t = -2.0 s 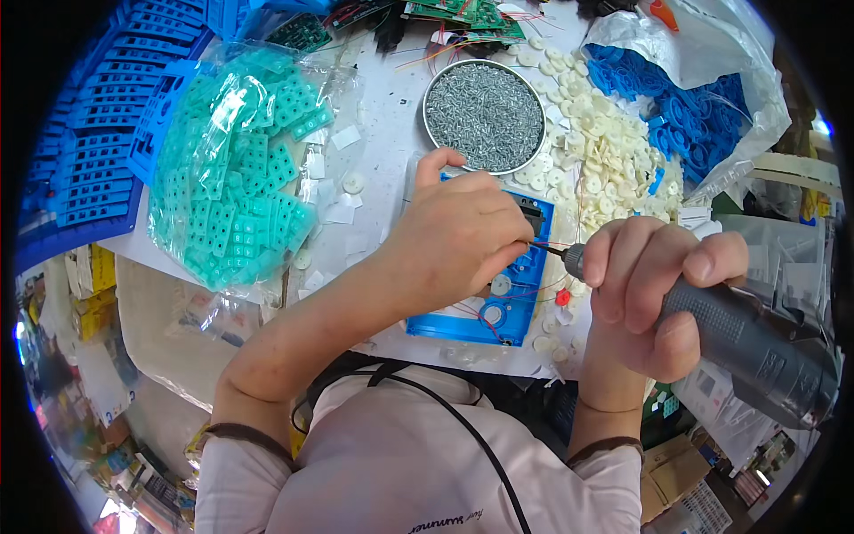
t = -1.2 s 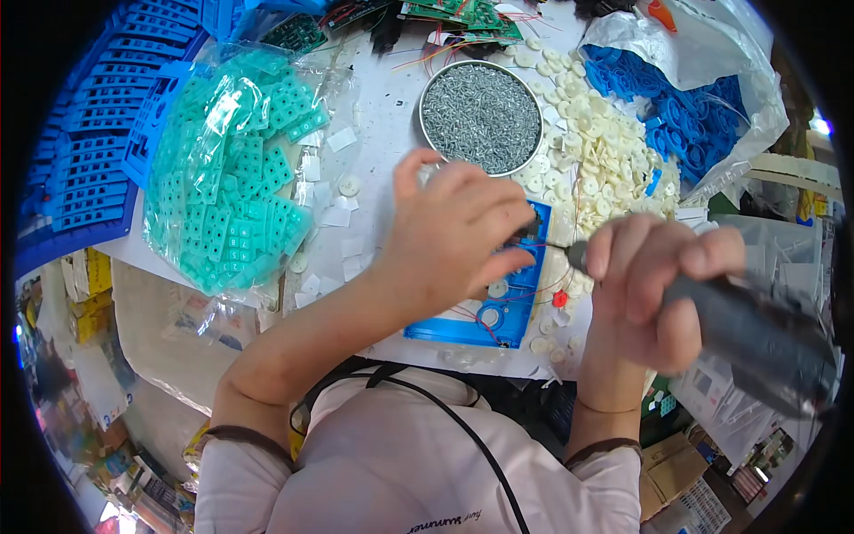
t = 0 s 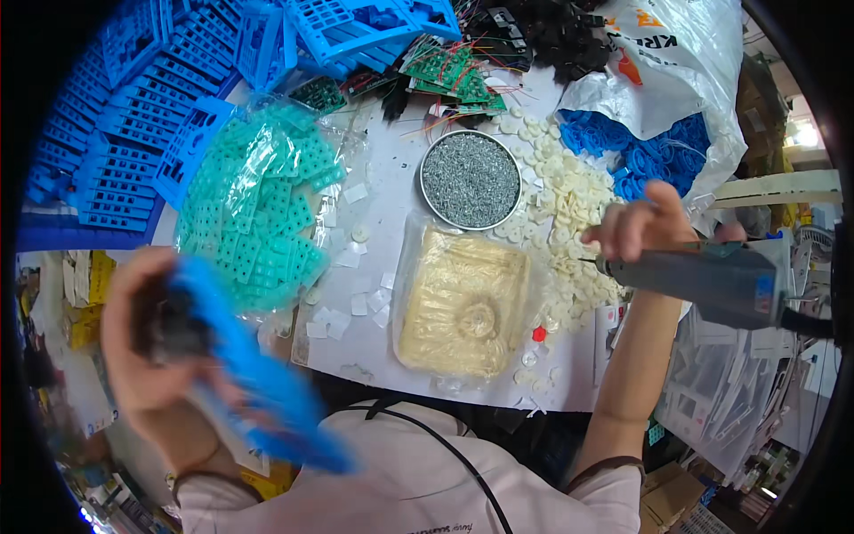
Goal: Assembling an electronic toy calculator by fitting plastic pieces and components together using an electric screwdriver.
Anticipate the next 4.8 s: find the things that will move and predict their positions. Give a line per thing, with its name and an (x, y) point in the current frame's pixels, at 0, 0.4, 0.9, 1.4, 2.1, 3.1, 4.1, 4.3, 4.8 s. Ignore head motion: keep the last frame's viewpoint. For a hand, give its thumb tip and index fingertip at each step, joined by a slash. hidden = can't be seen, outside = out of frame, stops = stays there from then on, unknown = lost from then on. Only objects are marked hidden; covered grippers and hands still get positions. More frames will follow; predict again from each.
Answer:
gray electric screwdriver: (701, 278) (711, 363) stops
blue casing with wired components: (254, 367) (159, 379) hidden hidden hidden hidden hidden hidden hidden
small blue plastic knob: hidden hidden hidden (492, 291) (481, 322) (478, 317) stops
blue calculator casing: hidden hidden hidden hidden hidden hidden (343, 8) (343, 9) (367, 7)
left hand: (199, 367)/(174, 260) (154, 384)/(163, 389) (111, 307)/(101, 298) (475, 300)/(496, 269) (458, 344)/(473, 327) (314, 200)/(311, 189) (322, 125)/(306, 121) (319, 56)/(311, 29) (317, 116)/(314, 89)
right hand: (713, 243)/(636, 162) (594, 94)/(592, 89) (599, 158)/(600, 143) (525, 298)/(506, 291) (495, 315)/(502, 313) (487, 338)/(487, 329) (572, 282)/(573, 271) (577, 279)/(579, 269) (580, 345)/(584, 328)

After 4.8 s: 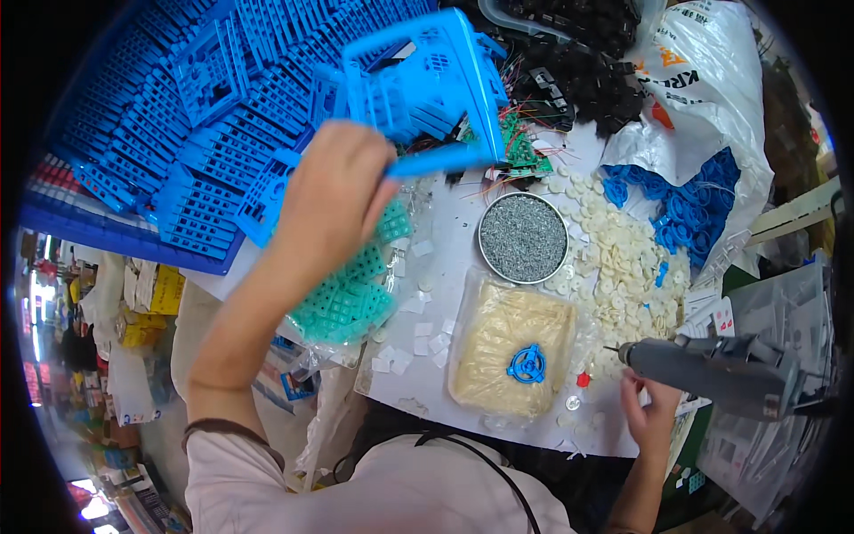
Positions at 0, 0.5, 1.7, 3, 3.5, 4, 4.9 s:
blue calculator casing: (424, 93) (504, 370) (507, 362) (497, 360) (487, 364) (478, 364) (499, 358)
white printed faceplate: hidden hidden (537, 420) (468, 373) (462, 378) (455, 375) (482, 368)
left hand: (392, 185)/(389, 162) (439, 386)/(417, 315) (447, 342)/(483, 340) (434, 377)/(429, 298) (424, 377)/(415, 297) (417, 377)/(407, 298) (430, 364)/(440, 339)
right hand: (622, 390)/(626, 373) (510, 427)/(507, 371) (561, 450)/(592, 420) (541, 377)/(533, 348) (477, 414)/(514, 353) (475, 406)/(504, 351) (518, 390)/(539, 335)

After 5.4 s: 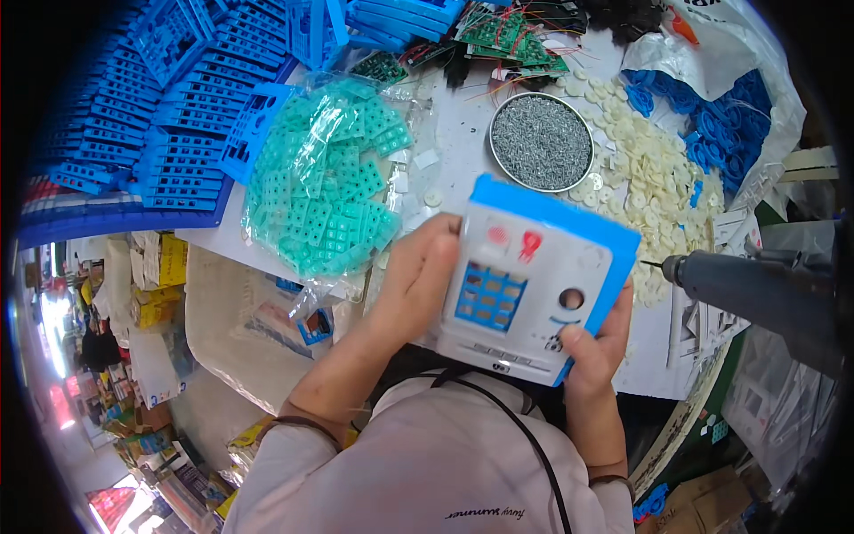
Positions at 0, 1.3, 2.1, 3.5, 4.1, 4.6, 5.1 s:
white printed faceplate: (523, 294) (541, 217) (547, 229) stops
small white plastic disc: hidden hidden hidden (640, 203) (558, 317) (557, 290) (558, 288)
left hand: (462, 241)/(468, 261) (466, 286)/(473, 227) (485, 291)/(483, 227) (541, 308)/(546, 298) (545, 334)/(537, 329) (532, 315)/(554, 295) (531, 315)/(554, 292)
right hand: (570, 329)/(596, 261) (596, 321)/(627, 246) (567, 312)/(580, 269) (639, 213)/(638, 200) (568, 325)/(576, 323) (563, 294)/(575, 304) (570, 302)/(580, 301)

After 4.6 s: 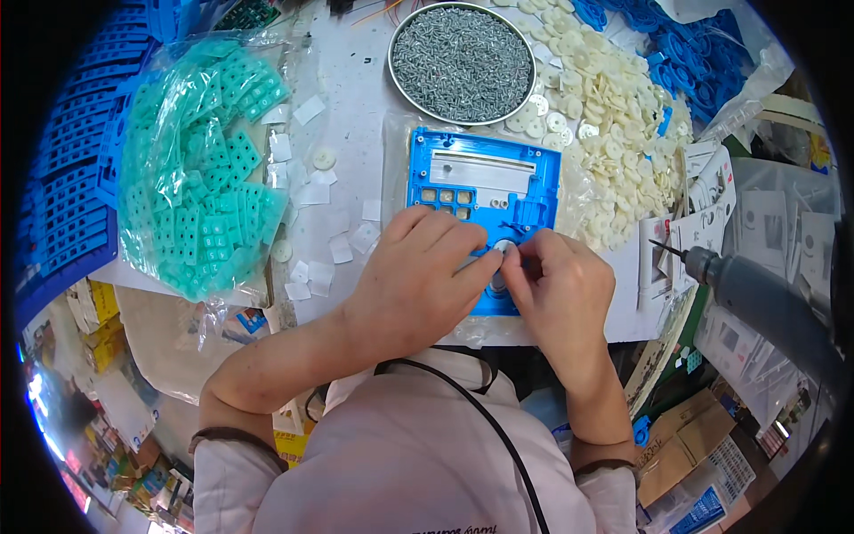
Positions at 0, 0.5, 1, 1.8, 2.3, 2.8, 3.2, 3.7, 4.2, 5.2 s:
gray electric screwdriver: (771, 310) (771, 310) (771, 310) (762, 314) (711, 392) (692, 346) (641, 369) (760, 336) (770, 280) (647, 347)
left hand: (476, 283)/(501, 256) (474, 281)/(500, 250) (447, 224)/(463, 192) (522, 252)/(516, 244) (501, 298)/(504, 297) (487, 286)/(502, 259) (489, 281)/(495, 264) (396, 209)/(392, 185) (231, 164)/(229, 141) (488, 283)/(496, 266)
right hand: (512, 250)/(528, 261) (522, 259)/(534, 257) (669, 271)/(678, 256) (724, 346)/(771, 220) (660, 455)/(713, 370) (596, 324)/(638, 259) (522, 298)/(563, 278) (732, 329)/(771, 202) (746, 257)/(761, 152) (543, 312)/(575, 252)

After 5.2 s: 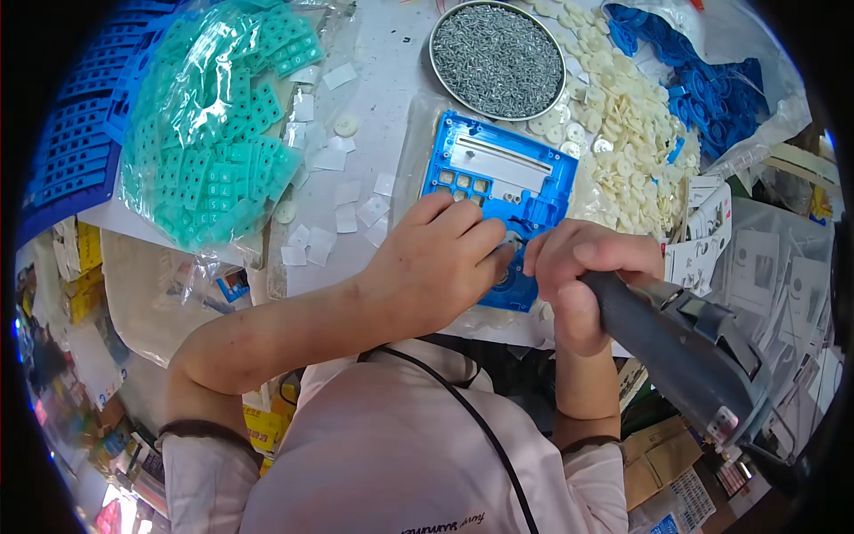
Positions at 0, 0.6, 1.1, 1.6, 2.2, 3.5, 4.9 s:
gray electric screwdriver: (654, 340) (724, 175) (767, 200) (660, 339) (648, 344) (745, 313) (736, 199)
left hand: (489, 275)/(498, 259) (671, 249)/(752, 149) unknown
right hand: (551, 302)/(592, 246) (627, 131)/(662, 105) (639, 128)/(671, 117) (561, 295)/(603, 254) (542, 286)/(578, 257) (686, 258)/(709, 208) (655, 160)/(679, 140)

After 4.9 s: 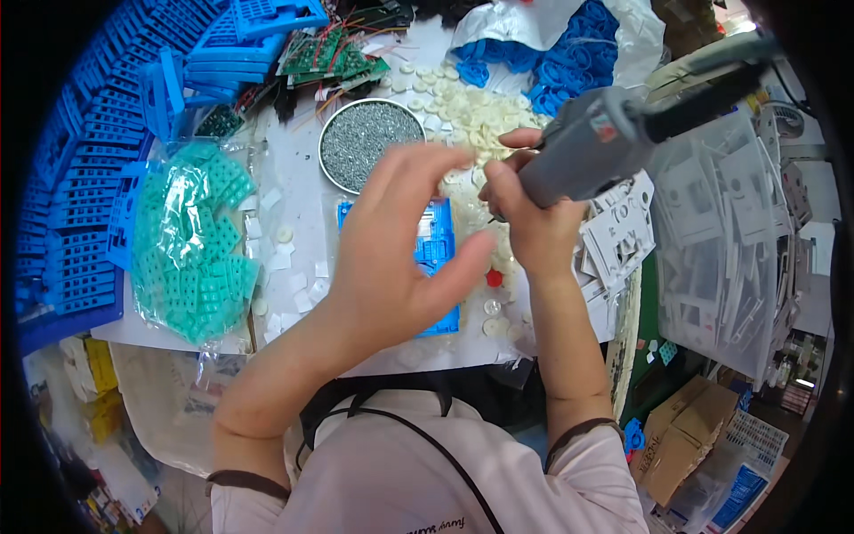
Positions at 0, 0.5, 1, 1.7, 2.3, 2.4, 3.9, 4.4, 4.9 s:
gray electric screwdriver: (580, 154) (586, 162) (581, 254) (571, 251) (509, 279) (507, 279) (484, 312) (503, 274) (513, 278)
left hand: (474, 243)/(473, 169) (571, 225)/(571, 111) (411, 287)/(419, 275) (417, 292)/(425, 280) (425, 292)/(423, 286) (425, 292)/(422, 287) (423, 284)/(423, 279) (371, 293)/(379, 269) (418, 342)/(428, 314)
right hand: (489, 169)/(506, 141) (466, 181)/(485, 140) (512, 256)/(531, 196) (520, 254)/(530, 189) (447, 294)/(460, 240) (445, 295)/(458, 241) (416, 301)/(422, 268) (459, 294)/(462, 228) (440, 286)/(450, 240)

